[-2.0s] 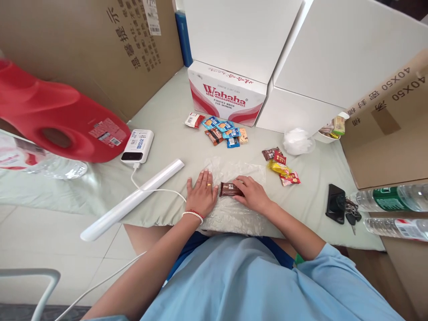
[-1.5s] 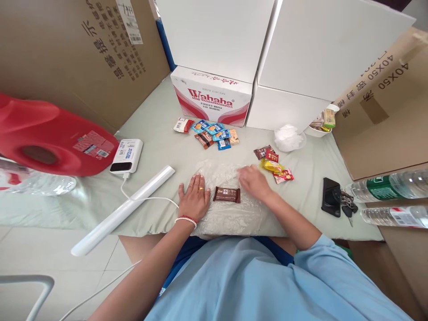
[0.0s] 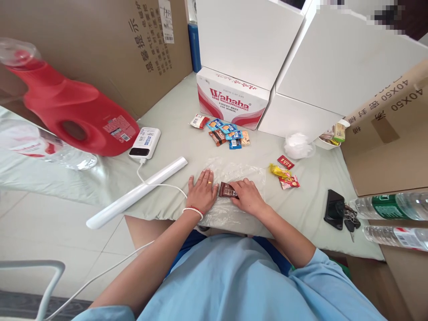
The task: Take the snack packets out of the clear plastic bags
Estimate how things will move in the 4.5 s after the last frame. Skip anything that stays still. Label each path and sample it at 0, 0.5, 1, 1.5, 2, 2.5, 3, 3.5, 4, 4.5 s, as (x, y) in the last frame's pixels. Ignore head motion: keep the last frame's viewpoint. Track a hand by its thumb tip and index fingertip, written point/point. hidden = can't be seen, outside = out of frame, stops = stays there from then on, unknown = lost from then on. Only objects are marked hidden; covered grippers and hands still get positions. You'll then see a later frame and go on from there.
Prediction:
brown snack bar packet: (229, 191) (231, 190) (233, 190) (233, 190) (233, 190) (235, 191) (229, 190) (228, 190) (239, 191) (229, 185)
clear plastic bag: (234, 198) (234, 198) (231, 196) (233, 182) (232, 181) (235, 183) (230, 190) (232, 190) (240, 191) (229, 184)
left hand: (217, 184)/(214, 171) (211, 181)/(209, 169) (190, 218)/(210, 196) (205, 181)/(201, 188) (217, 185)/(223, 181) (230, 189)/(234, 187) (202, 175)/(201, 172) (215, 183)/(212, 183) (239, 201)/(241, 190) (232, 204)/(240, 193)
right hand: (233, 197)/(229, 184) (232, 201)/(231, 183) (257, 211)/(250, 208) (258, 185)/(257, 188) (244, 171)/(245, 162) (238, 173)/(238, 174) (236, 200)/(223, 193) (231, 200)/(226, 193) (251, 195)/(251, 188) (235, 184)/(234, 186)

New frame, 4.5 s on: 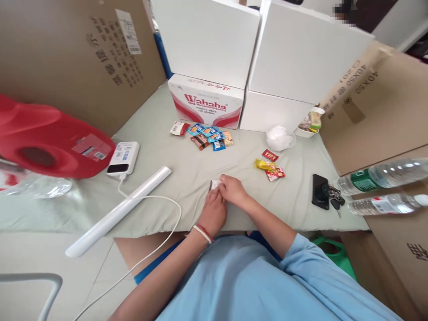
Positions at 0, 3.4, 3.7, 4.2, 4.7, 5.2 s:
clear plastic bag: hidden hidden hidden (294, 128) (238, 192) (234, 198)
white bowl of snacks: (308, 127) (311, 117) (307, 122) stops
left hand: (223, 204)/(229, 192) (219, 202)/(222, 195) (220, 202)/(221, 196) (218, 203)/(221, 198) (243, 197)/(238, 195) (223, 198)/(218, 195)
right hand: (223, 184)/(222, 186) (319, 118)/(312, 121) (298, 118)/(297, 118) (295, 128)/(297, 131) (244, 200)/(245, 200) (248, 193)/(251, 194)

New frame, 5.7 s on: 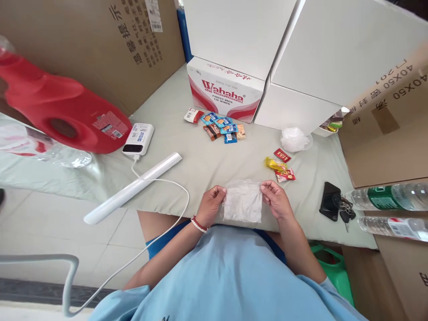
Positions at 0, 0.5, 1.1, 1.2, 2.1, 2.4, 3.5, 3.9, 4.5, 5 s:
clear plastic bag: (242, 202) (240, 194) (239, 196) (239, 195) (229, 196) (235, 198) (247, 192) (242, 193) (231, 191) (231, 190)
left hand: (227, 188)/(225, 196) (228, 191)/(224, 191) (208, 182)/(206, 184) (208, 185)/(206, 187) (210, 181)/(212, 185) (227, 180)/(223, 172) (240, 194)/(243, 187) (224, 184)/(223, 170) (216, 182)/(211, 168) (215, 182)/(211, 168)
right hand: (262, 185)/(264, 186) (251, 190)/(253, 190) (272, 187)/(271, 189) (273, 183)/(273, 182) (245, 189)/(240, 190) (246, 201)/(239, 201) (266, 187)/(273, 177) (273, 190)/(274, 181) (249, 164)/(247, 162) (228, 139)/(233, 132)

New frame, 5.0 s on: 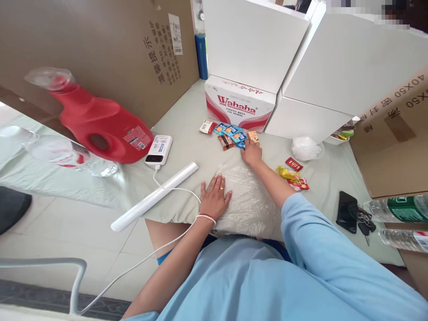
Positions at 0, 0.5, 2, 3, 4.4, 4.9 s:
yellow snack packet: (288, 174) (285, 173) (243, 195) (236, 194) stops
dark blue snack packet: (242, 145) (254, 164) stops
light blue snack packet: (238, 137) (238, 137) (238, 137) (240, 138) (241, 190) (240, 189)
right hand: (240, 149)/(244, 142) (286, 180)/(283, 168) (252, 186)/(254, 179) (243, 151)/(241, 144) (248, 183)/(242, 181) (242, 197)/(236, 182)

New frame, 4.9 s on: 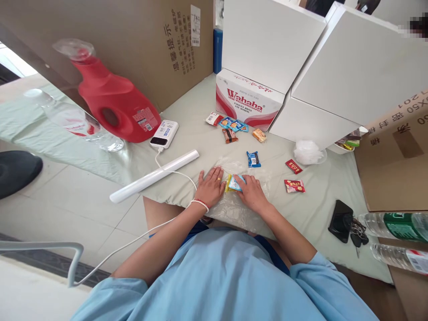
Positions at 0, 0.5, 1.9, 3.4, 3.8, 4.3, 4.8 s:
clear plastic bag: (239, 193) (239, 193) (235, 192) (239, 180) (235, 178) (241, 179) (239, 183)
yellow snack packet: (230, 184) (228, 183) (236, 189) (229, 184) (235, 187) (243, 191) (234, 188)
left hand: (225, 182)/(225, 169) (224, 182)/(225, 169) (204, 210)/(209, 205) (210, 170)/(208, 165) (235, 189)/(243, 183) (239, 188)/(242, 187) (235, 192)/(237, 192)
right hand: (237, 191)/(233, 175) (235, 192)/(235, 176) (248, 238)/(246, 216) (237, 189)/(232, 183) (245, 179)/(240, 171) (242, 168)/(241, 167) (242, 192)/(233, 186)

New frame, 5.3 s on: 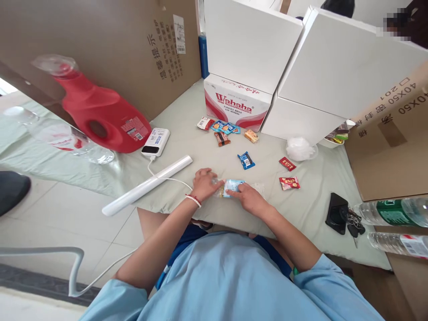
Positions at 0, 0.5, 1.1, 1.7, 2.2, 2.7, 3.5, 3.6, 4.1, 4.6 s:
clear plastic bag: (235, 188) (235, 186) (245, 188) (242, 187) (233, 182) (233, 184) (306, 178) (319, 176) (312, 155) (309, 154)
yellow snack packet: (225, 190) hidden hidden hidden hidden hidden (306, 178) (320, 176) (312, 156) (310, 154)
light blue snack packet: (233, 186) (235, 186) (241, 189) (236, 185) (234, 184) (233, 184) (306, 176) (314, 175) hidden hidden
left hand: (221, 177)/(215, 177) (232, 181)/(228, 175) (238, 193)/(245, 191) (238, 195)/(244, 187) (234, 200)/(242, 194) (234, 186)/(231, 182) (223, 198)/(223, 188) (217, 196)/(216, 187) (219, 197)/(223, 195) (219, 196)/(222, 195)
right hand: (237, 194)/(228, 193) (235, 194)/(228, 195) (246, 209)/(239, 203) (258, 187)/(258, 185) (238, 178)/(235, 180) (241, 180)/(237, 181) (308, 183)/(311, 182) (320, 178)/(324, 180) (317, 156)/(320, 154) (322, 152)/(323, 149)

